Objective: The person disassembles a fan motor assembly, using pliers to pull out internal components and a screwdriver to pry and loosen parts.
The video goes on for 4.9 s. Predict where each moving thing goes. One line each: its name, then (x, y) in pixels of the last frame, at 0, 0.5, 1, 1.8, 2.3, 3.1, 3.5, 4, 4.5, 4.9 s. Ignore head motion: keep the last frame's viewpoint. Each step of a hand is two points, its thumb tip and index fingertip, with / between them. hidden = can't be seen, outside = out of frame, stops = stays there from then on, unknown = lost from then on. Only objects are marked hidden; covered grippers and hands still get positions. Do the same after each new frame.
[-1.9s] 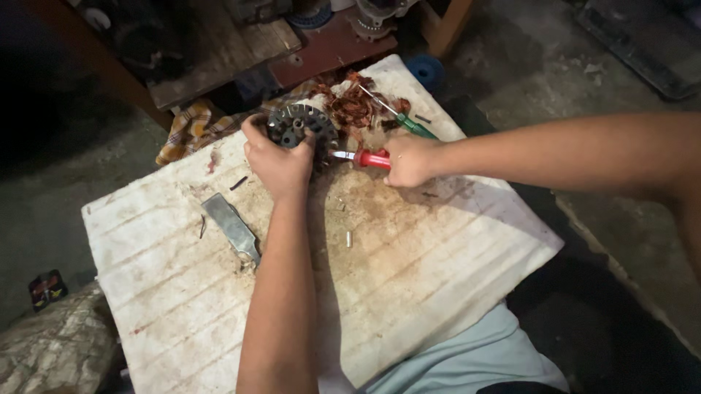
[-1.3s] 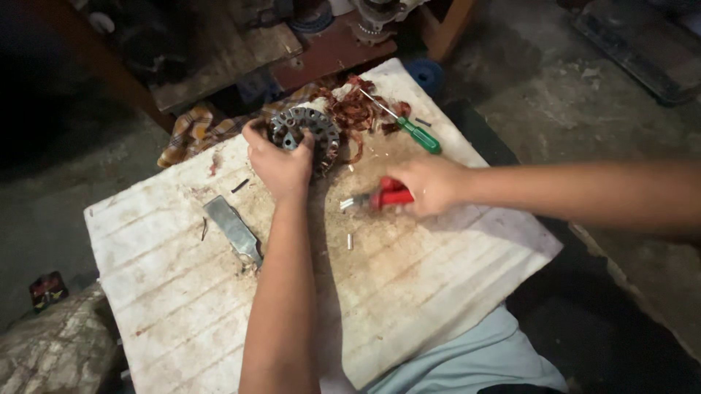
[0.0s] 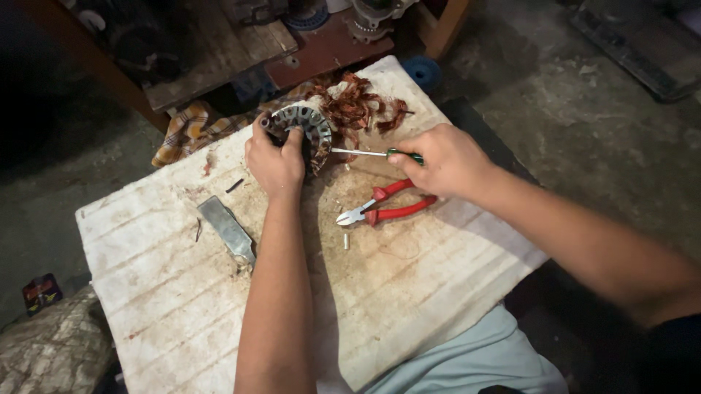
red-handled cutting pliers: (380, 206) (380, 206) (380, 206) (380, 206) (380, 206) (383, 184) (372, 152) (366, 144) (360, 141) (366, 149)
green-handled screwdriver: (389, 154) (382, 152) (380, 148) (379, 162) (383, 153) (387, 118) stops
right hand: (393, 161)/(393, 152) (385, 155)/(385, 147) (386, 150)/(388, 147) (361, 170)/(382, 181) (377, 164)/(385, 154) (401, 204)/(393, 181) (402, 169)/(377, 164) (395, 160)/(371, 154) (373, 160)/(380, 135) (374, 184)/(396, 172)

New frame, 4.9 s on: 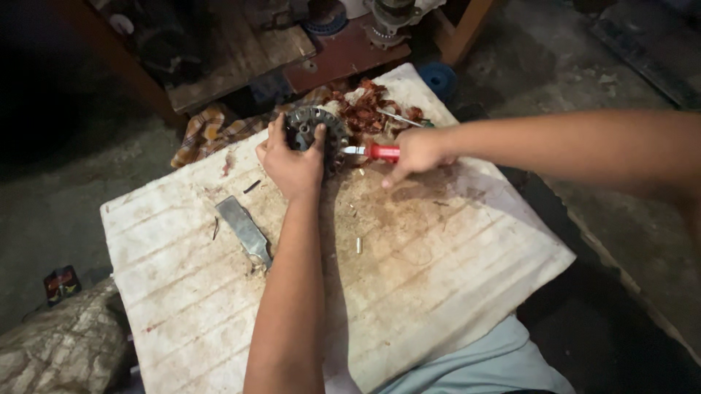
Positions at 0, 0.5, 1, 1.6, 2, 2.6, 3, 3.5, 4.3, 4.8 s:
round metal fan motor stator: (315, 136) (315, 140) (317, 135) (305, 135) (310, 136) (316, 135) (316, 136) (314, 135) (303, 131) (321, 119)
red-handled cutting pliers: (381, 152) (381, 151) (387, 153) (369, 153) (367, 153) (374, 159) (378, 166) (375, 199) stops
left hand: (322, 130)/(281, 115) (317, 133)/(286, 116) (318, 129)/(284, 114) (307, 135)/(273, 116) (307, 135)/(273, 115) (313, 135)/(281, 110) (312, 135)/(282, 115) (312, 135)/(281, 115) (301, 125)/(265, 118) (286, 159)/(277, 104)
right hand: (388, 188)/(411, 176) (406, 165)/(398, 150) (411, 164)/(395, 165) (371, 160)/(367, 148) (372, 164)/(371, 153) (381, 191)/(398, 180) (382, 186)/(390, 161) (383, 199)/(379, 174) (318, 162)/(329, 124) (354, 130)/(343, 94)

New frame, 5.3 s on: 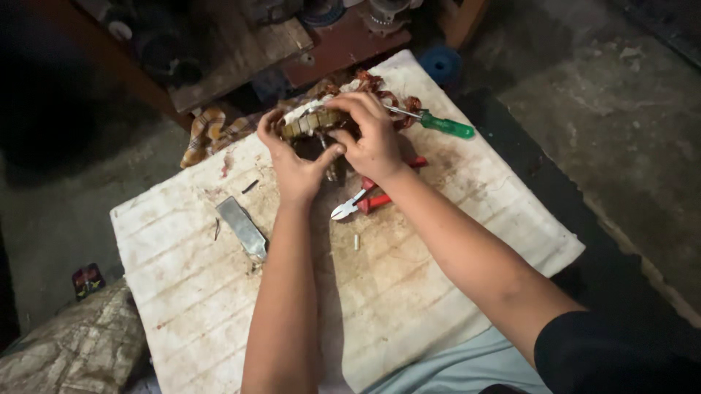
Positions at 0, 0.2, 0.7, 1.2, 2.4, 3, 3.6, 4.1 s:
round metal fan motor stator: (313, 124) (316, 126) (319, 129) (312, 131) (314, 129) (315, 131) (307, 133) (300, 131)
green-handled screwdriver: (425, 119) (425, 119) (425, 119) (431, 113) (379, 108) (356, 94) (362, 136) (360, 154)
left hand: (345, 147)/(275, 110) (348, 155)/(273, 105) (334, 146)/(284, 115) (329, 140)/(278, 121) (327, 142)/(279, 121) (323, 143)/(278, 119) (320, 139)/(277, 127) (322, 140)/(275, 130)
right hand: (339, 133)/(329, 106) (332, 133)/(333, 107) (380, 211)/(359, 135) (437, 124)/(434, 108) (377, 110)/(379, 98) (350, 96)/(356, 83) (359, 144)/(360, 133) (356, 170)/(354, 139)

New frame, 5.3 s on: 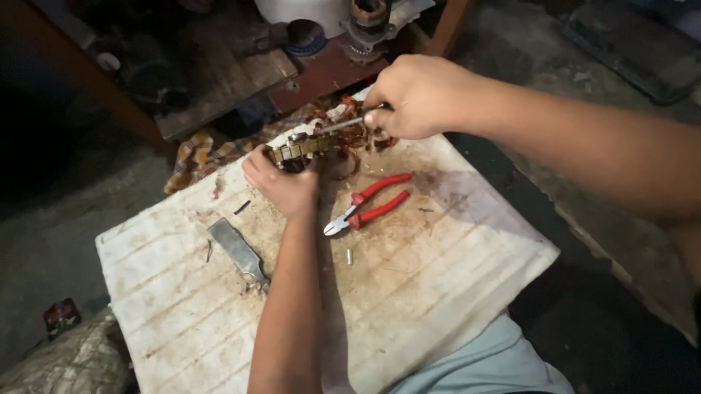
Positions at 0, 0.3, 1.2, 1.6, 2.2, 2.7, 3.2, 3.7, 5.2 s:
round metal fan motor stator: (306, 148) (302, 152) (296, 151) (298, 152) (284, 157) (291, 153) (287, 145) (290, 138) (289, 153)
green-handled screwdriver: (367, 116) (352, 120) (345, 105) (340, 112) (338, 138) (337, 160) (304, 113) (302, 96) (320, 128)
left hand: (313, 161)/(265, 150) (308, 161)/(264, 150) (304, 161)/(259, 149) (302, 164)/(260, 151) (303, 161)/(256, 151) (301, 161)/(255, 151) (306, 159)/(248, 151) (310, 159)/(255, 146) (305, 164)/(253, 153)
right hand: (369, 122)/(369, 109) (357, 117)/(363, 113) (349, 99)/(375, 102) (340, 108)/(358, 109) (346, 167)/(348, 165) (348, 180)/(338, 151) (326, 124)/(301, 111) (321, 86)/(311, 88) (330, 133)/(326, 103)

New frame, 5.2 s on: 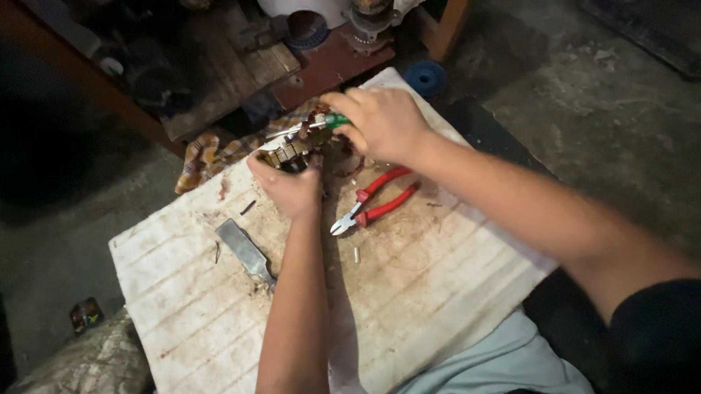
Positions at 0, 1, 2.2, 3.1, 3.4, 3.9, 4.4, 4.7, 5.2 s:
round metal fan motor stator: (296, 148) (293, 146) (291, 148) (297, 147) (287, 151) (281, 153) stops
red-handled cutting pliers: (369, 205) (370, 209) (349, 128) (358, 125) (343, 136) (330, 135) (341, 140) (339, 118) (333, 125)
green-handled screwdriver: (325, 123) hidden (415, 206) stops
left hand: (313, 159)/(260, 149) (301, 163)/(252, 149) (302, 160)/(252, 149) (308, 160)/(253, 147) (305, 165)/(250, 153) (301, 160)/(241, 158) (298, 157)/(249, 152) stops
right hand: (336, 127)/(331, 96) (406, 201)/(380, 187) (382, 149)/(366, 134) (387, 135)/(381, 140) (373, 145)/(365, 144) (355, 153)/(359, 146) (362, 163)/(363, 152) (385, 132)/(365, 134) (378, 134)/(344, 138)

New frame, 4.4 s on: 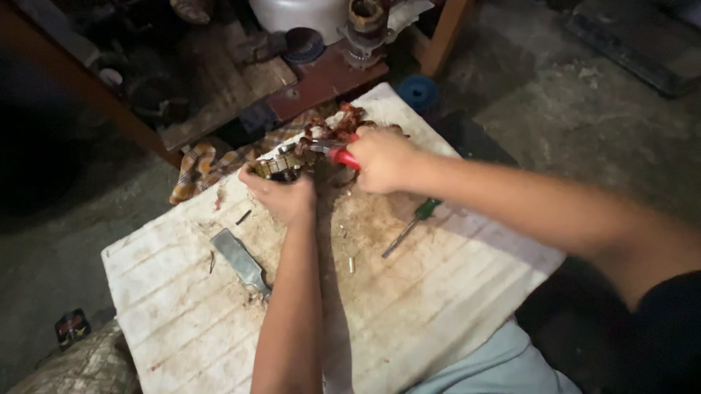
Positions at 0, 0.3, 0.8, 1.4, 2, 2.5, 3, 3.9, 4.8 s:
red-handled cutting pliers: (344, 151) (344, 130) (338, 137) (333, 145) (334, 141) (327, 171) (341, 134) (342, 135) (326, 152)
left hand: (299, 168)/(251, 163) (297, 169)/(250, 159) (298, 170)/(246, 163) (295, 168)/(247, 161) (298, 172)/(243, 163) (297, 168)/(233, 175) (296, 175)/(245, 163) (295, 178)/(248, 159) (299, 171)/(245, 164)
right hand: (362, 174)/(363, 164) (386, 144)/(365, 146) (379, 146)/(345, 149) (378, 159)/(365, 156) (384, 157)/(353, 177) (360, 213)/(355, 204) (391, 142)/(358, 133) (395, 142)/(370, 140) (348, 201)/(345, 195)

